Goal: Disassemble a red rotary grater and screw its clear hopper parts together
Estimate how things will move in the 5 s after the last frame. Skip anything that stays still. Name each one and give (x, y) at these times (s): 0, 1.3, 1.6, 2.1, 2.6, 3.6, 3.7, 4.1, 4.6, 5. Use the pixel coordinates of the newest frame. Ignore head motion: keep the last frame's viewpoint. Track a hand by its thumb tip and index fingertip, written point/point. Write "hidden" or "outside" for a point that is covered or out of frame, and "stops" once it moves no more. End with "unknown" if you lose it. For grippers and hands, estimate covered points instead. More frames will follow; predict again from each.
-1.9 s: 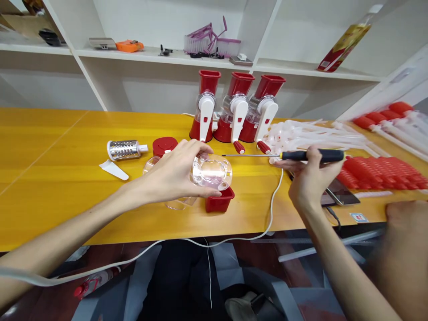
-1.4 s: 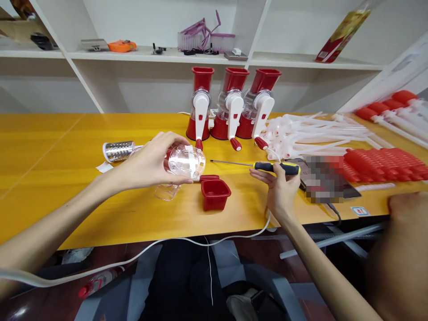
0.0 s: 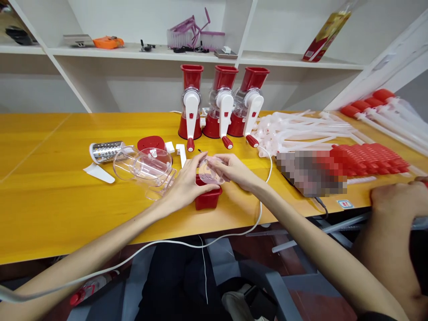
small clear plastic lid: (211, 170) (204, 180) (202, 178) stops
left hand: (217, 187)/(209, 154) (213, 199)/(197, 165) (212, 200)/(200, 168) (211, 200)/(201, 170) (212, 202)/(202, 173) (211, 201)/(199, 179) (211, 201)/(199, 179) (212, 203)/(199, 176) (212, 202)/(197, 166) (212, 202)/(199, 172)
right hand: (207, 159)/(206, 169) (198, 170)/(206, 174) (197, 176)/(210, 177) (198, 185)/(212, 180) (201, 188)/(213, 178) (205, 187)/(216, 178) (205, 188)/(216, 178) (202, 188)/(215, 175) (201, 183)/(208, 170) (205, 187)/(204, 174)

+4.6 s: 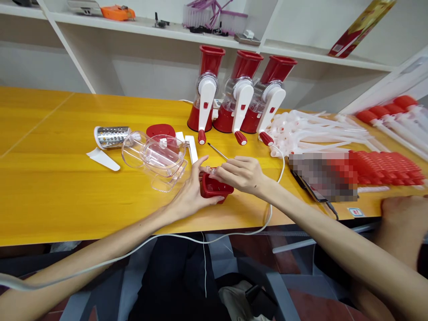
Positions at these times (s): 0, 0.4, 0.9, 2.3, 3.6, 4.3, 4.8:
small clear plastic lid: (212, 171) (211, 174) (210, 173) (211, 170) (213, 161) (210, 159) (210, 159)
left hand: (224, 199)/(209, 160) (223, 199)/(212, 166) (224, 198)/(211, 169) (222, 195)/(206, 168) (221, 197)/(208, 167) (217, 196)/(205, 169) (164, 204)/(143, 186)
right hand: (214, 178)/(222, 164) (216, 183)/(216, 169) (218, 181)/(215, 171) (219, 175)/(220, 174) (212, 163)/(215, 164) (216, 192)/(214, 168) (210, 195)/(210, 173)

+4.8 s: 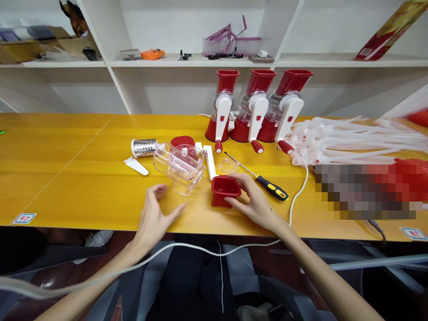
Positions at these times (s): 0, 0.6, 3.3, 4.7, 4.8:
metal grater drum: (145, 148) (145, 148) hidden (112, 135) (112, 135)
flat white plastic piece: (136, 166) (136, 166) (136, 166) (140, 147) (141, 147)
left hand: (185, 204)/(168, 187) (187, 195)/(181, 175) unknown
right hand: (227, 198)/(228, 178) (220, 204)/(220, 182) (219, 205)/(222, 181) stops

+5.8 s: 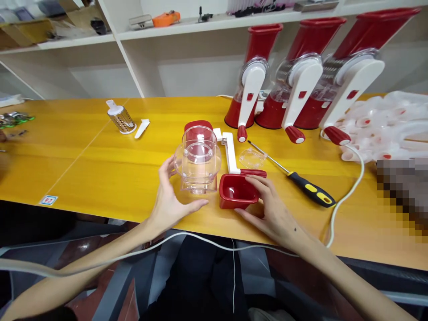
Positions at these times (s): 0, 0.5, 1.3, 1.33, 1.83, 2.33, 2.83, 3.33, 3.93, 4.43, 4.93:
clear plastic grater housing: (199, 160) (201, 161) (94, 147) (88, 142) (89, 126) (95, 130) stops
red round grater base: (199, 135) (199, 135) (199, 135) (199, 135) (199, 135) (199, 135) (196, 143) (156, 152) (138, 141) (133, 137) (133, 137)
white crank handle with red grip: (231, 154) (231, 154) (231, 154) (231, 154) (231, 154) (231, 154) (231, 154) (231, 154) (231, 154) (231, 154) (222, 154)
left hand: (207, 205)/(176, 161) (220, 194)/(177, 155) (116, 160)/(77, 145) (110, 155)/(73, 142) (106, 135)/(72, 129) (106, 143)/(78, 131) (211, 148)/(195, 120) (163, 158)/(162, 135) (139, 144)/(142, 124) (169, 138)/(171, 130) (225, 157)/(223, 149)

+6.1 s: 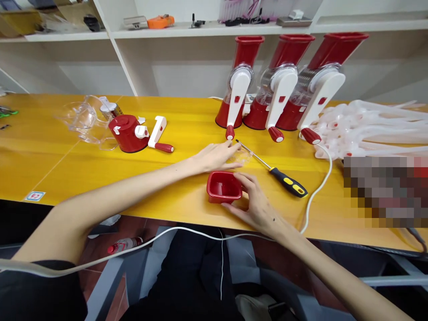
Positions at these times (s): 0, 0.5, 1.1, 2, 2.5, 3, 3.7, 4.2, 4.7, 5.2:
small clear plastic lid: (239, 156) (217, 163) (170, 172) (154, 198) (152, 187) (67, 102) (71, 112) (72, 117) (74, 118) hidden
red rectangular pusher cup: (224, 187) (225, 187) (214, 169) (205, 167) stops
left hand: (238, 164)/(240, 151) (214, 172)/(212, 171) (162, 160)/(166, 170) (149, 186)/(147, 171) (154, 199)/(163, 173) (91, 96)/(65, 95) (87, 108)/(66, 104) (87, 112)/(64, 108) (81, 109)/(83, 106) (82, 121)/(83, 108)
right hand: (226, 203)/(232, 175) (225, 203)/(232, 175) (213, 182)/(219, 159) (205, 180)/(210, 156) stops

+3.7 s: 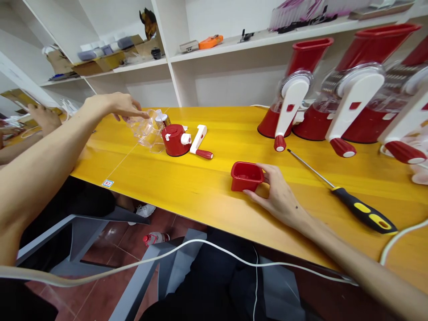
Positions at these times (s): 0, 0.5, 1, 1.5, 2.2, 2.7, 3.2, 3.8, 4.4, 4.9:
red rectangular pusher cup: (247, 177) (247, 177) (247, 177) (248, 177) (229, 172) (194, 166) (181, 157) stops
left hand: (150, 117)/(136, 114) (149, 120)/(135, 117) (146, 118)/(147, 115) (147, 128)/(148, 117) (148, 128)/(141, 113) (159, 144)/(139, 133) (157, 151)/(136, 138) (162, 150)/(147, 140) (169, 169)/(165, 155) (262, 145)/(260, 129)
right hand: (247, 190)/(253, 165) (246, 190)/(254, 165) (246, 190)/(253, 166) (246, 190)/(254, 165) (231, 184)/(239, 161) (193, 174)/(199, 153) (180, 167)/(189, 147) (180, 169)/(189, 148) (198, 174)/(206, 155) (306, 180)/(323, 170)

